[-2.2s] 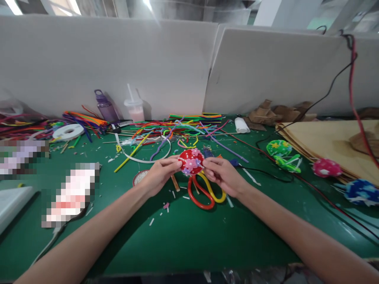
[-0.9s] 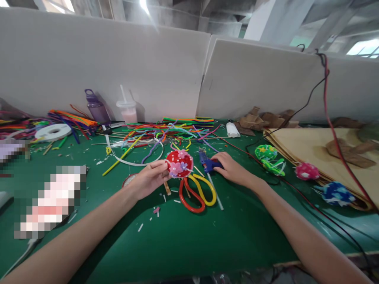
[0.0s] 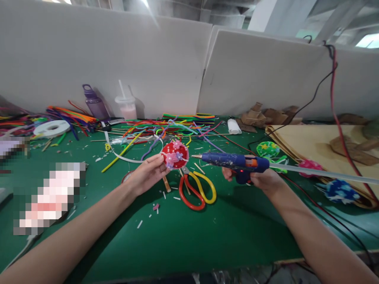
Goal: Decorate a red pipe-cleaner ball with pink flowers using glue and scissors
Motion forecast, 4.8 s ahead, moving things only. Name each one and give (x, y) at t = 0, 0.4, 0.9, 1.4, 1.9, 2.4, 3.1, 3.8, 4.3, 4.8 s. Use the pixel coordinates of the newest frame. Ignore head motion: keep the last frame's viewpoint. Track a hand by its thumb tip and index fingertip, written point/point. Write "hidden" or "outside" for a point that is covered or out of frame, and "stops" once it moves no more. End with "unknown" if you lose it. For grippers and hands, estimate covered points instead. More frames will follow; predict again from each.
red pipe-cleaner ball with pink flowers: (175, 155) (175, 154) (175, 153) (176, 155) (176, 155) (177, 155) (176, 154) (175, 153) (173, 151) (150, 132)
blue hot glue gun: (238, 163) (237, 164) (235, 164) (234, 163) (234, 163) (234, 164) (233, 164) (240, 152) (226, 155) (213, 169)
left hand: (164, 158)/(165, 156) (164, 158)/(165, 155) (164, 157)/(165, 155) (165, 158)/(167, 156) (165, 158)/(166, 155) (165, 159)/(166, 157) (165, 158)/(167, 155) (165, 158)/(166, 154) (163, 156)/(163, 153) (141, 137)/(141, 137)
right hand: (248, 167)/(221, 169) (246, 170)/(221, 172) (244, 168)/(222, 169) (243, 172)/(227, 171) (245, 175)/(230, 172) (244, 175)/(229, 170) (244, 175)/(228, 170) (251, 164)/(234, 162) (234, 164)/(227, 157) (223, 170)/(215, 161)

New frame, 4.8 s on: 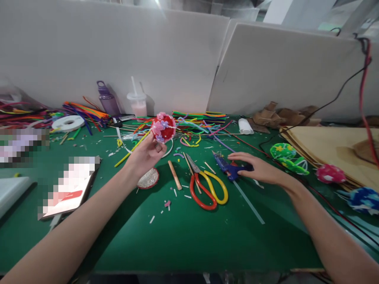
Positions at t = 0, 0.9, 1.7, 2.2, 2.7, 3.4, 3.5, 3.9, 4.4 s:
red pipe-cleaner ball with pink flowers: (163, 128) (152, 126) (168, 139) (178, 147) stops
blue hot glue gun: (228, 168) (246, 169) stops
left hand: (154, 133)/(154, 133) (144, 130)/(143, 133) (159, 143)/(161, 138) (168, 150)/(168, 150) stops
right hand: (235, 170)/(227, 160) (152, 171)/(150, 175) (194, 152)/(194, 155) (195, 151)/(196, 153) (194, 151)/(195, 153) (205, 141)/(210, 127) (198, 147)/(200, 142) (194, 152)/(196, 154) (195, 151)/(198, 152)

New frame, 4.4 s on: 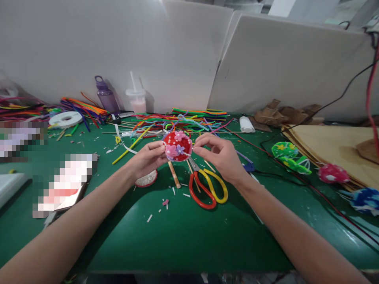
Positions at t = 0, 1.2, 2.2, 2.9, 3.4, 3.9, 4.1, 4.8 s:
right hand: (194, 148)/(197, 149) (191, 148)/(195, 152) (190, 151)/(195, 150) (192, 146)/(195, 149) (192, 145)/(200, 141) (191, 150)/(193, 152) stops

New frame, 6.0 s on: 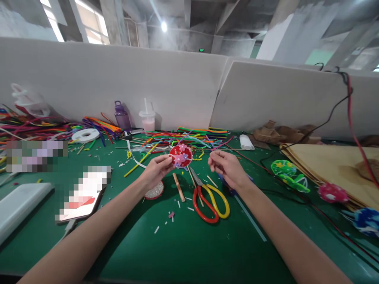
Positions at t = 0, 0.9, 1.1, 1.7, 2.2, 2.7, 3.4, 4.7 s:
red pipe-cleaner ball with pink flowers: (181, 155) (181, 155) (181, 155) (183, 158) (187, 163) (187, 162) (193, 167) (189, 165)
left hand: (173, 159)/(173, 159) (173, 158)/(172, 158) (174, 158)/(172, 159) (174, 160)/(173, 161) (179, 165)/(179, 167) (179, 164)/(179, 165) (185, 165)/(185, 170) (180, 161)/(180, 163)
right hand: (209, 154)/(212, 160) (204, 160)/(207, 162) (205, 160)/(209, 162) (205, 155)/(202, 158) (197, 165)/(198, 167) (202, 158)/(199, 158) (202, 161)/(202, 162) (202, 163)/(199, 166)

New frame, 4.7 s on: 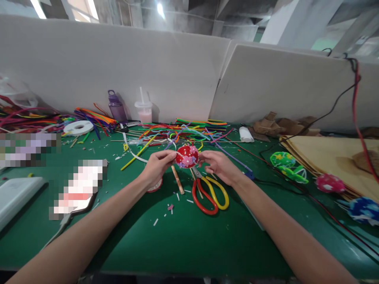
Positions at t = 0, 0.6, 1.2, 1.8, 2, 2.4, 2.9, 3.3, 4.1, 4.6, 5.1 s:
red pipe-cleaner ball with pink flowers: (187, 157) (189, 159) (188, 155) (187, 149) (187, 150) (184, 148) (185, 149) stops
blue hot glue gun: (249, 174) (249, 174) (249, 174) (249, 174) (249, 174) (249, 174) (232, 176) (231, 174) (218, 188) stops
right hand: (201, 155)/(198, 158) (196, 160)/(197, 160) (203, 152)/(198, 152) (193, 158)/(194, 160) (195, 157)/(195, 159) (220, 140)/(223, 144) (241, 185)/(232, 171) (238, 179)/(232, 172) (228, 196)/(219, 183) (227, 194)/(218, 183) (226, 193)/(219, 183)

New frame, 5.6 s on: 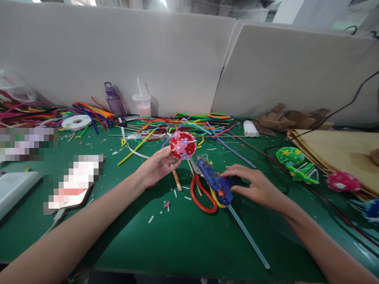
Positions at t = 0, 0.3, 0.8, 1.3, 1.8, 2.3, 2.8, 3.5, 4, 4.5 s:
red pipe-cleaner ball with pink flowers: (184, 145) (180, 142) (167, 130) (155, 125) (156, 126) (155, 126) (161, 129) (178, 141) (180, 141) (181, 142)
blue hot glue gun: (216, 182) (229, 165) (227, 174) stops
left hand: (173, 148)/(174, 147) (170, 146)/(170, 145) (158, 136)/(157, 135) (147, 131)/(146, 132) (147, 131)/(147, 131) (148, 132)/(149, 129) (152, 135)/(152, 136) (169, 146)/(169, 145) (170, 147)/(170, 146) (170, 148)/(172, 147)
right hand: (227, 186)/(220, 177) (238, 174)/(233, 165) (232, 175)/(221, 164) (157, 175)/(155, 179) (152, 173)/(151, 176) (152, 175)/(151, 179) (175, 157)/(177, 162) (196, 154)/(193, 156) (194, 156)/(192, 157) (194, 156)/(192, 157)

